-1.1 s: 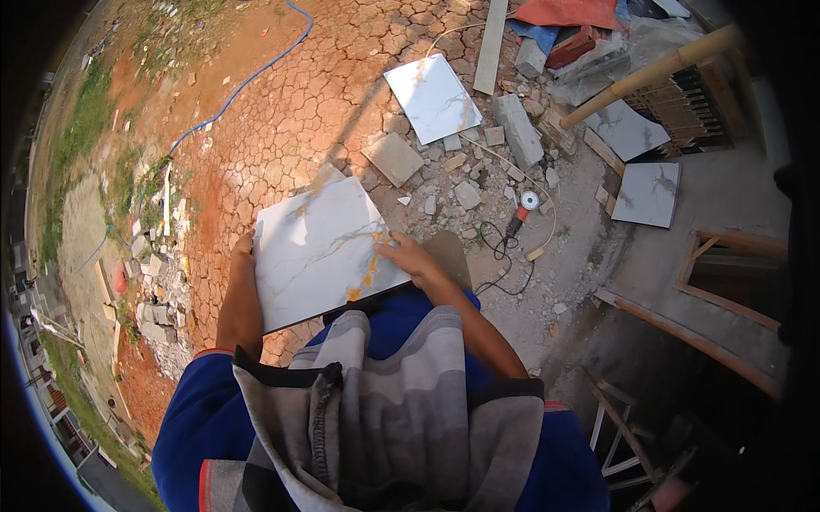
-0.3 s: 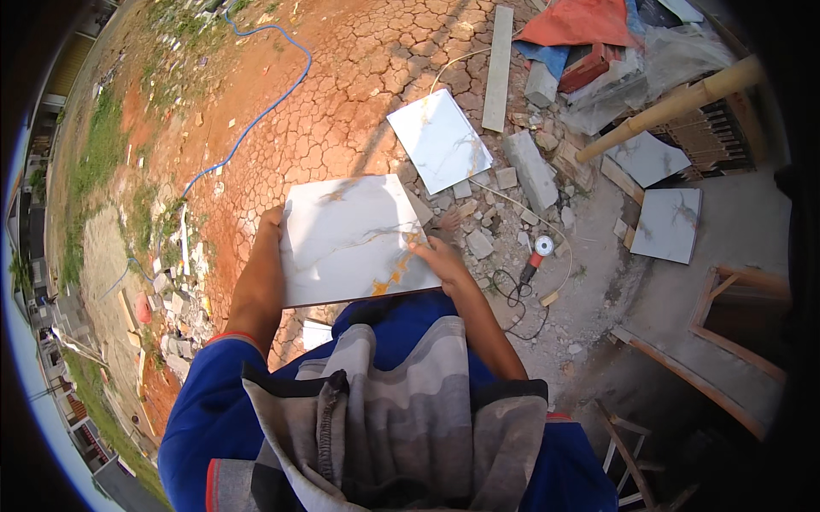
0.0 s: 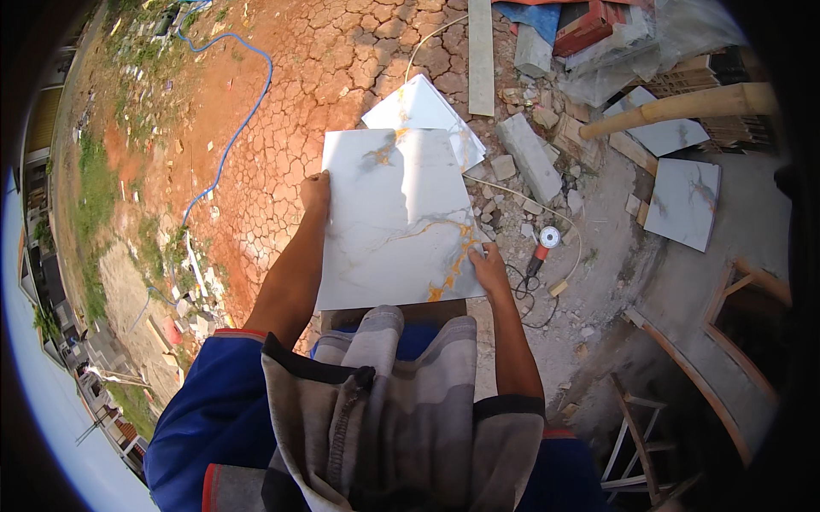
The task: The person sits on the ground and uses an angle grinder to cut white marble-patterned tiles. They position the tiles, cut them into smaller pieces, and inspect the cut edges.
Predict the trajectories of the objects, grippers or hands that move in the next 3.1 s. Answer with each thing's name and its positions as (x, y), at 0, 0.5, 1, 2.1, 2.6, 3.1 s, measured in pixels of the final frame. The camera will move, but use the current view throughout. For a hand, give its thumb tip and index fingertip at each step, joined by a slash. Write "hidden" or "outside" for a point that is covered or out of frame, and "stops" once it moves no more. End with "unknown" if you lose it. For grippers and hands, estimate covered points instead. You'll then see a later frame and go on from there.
white marble tile with gold veins: (397, 218) (426, 157) (422, 146) (425, 147) (420, 147) (386, 157)
left hand: (325, 170)/(326, 177) (372, 153)/(374, 162) (379, 139)/(382, 148) (376, 148)/(378, 162) (384, 139)/(392, 156) (333, 158)/(340, 175)
right hand: (470, 248)/(477, 251) (492, 167)/(499, 186) (473, 132)/(483, 146) (464, 126)/(481, 122) (455, 113)/(466, 122) (432, 141)/(440, 163)

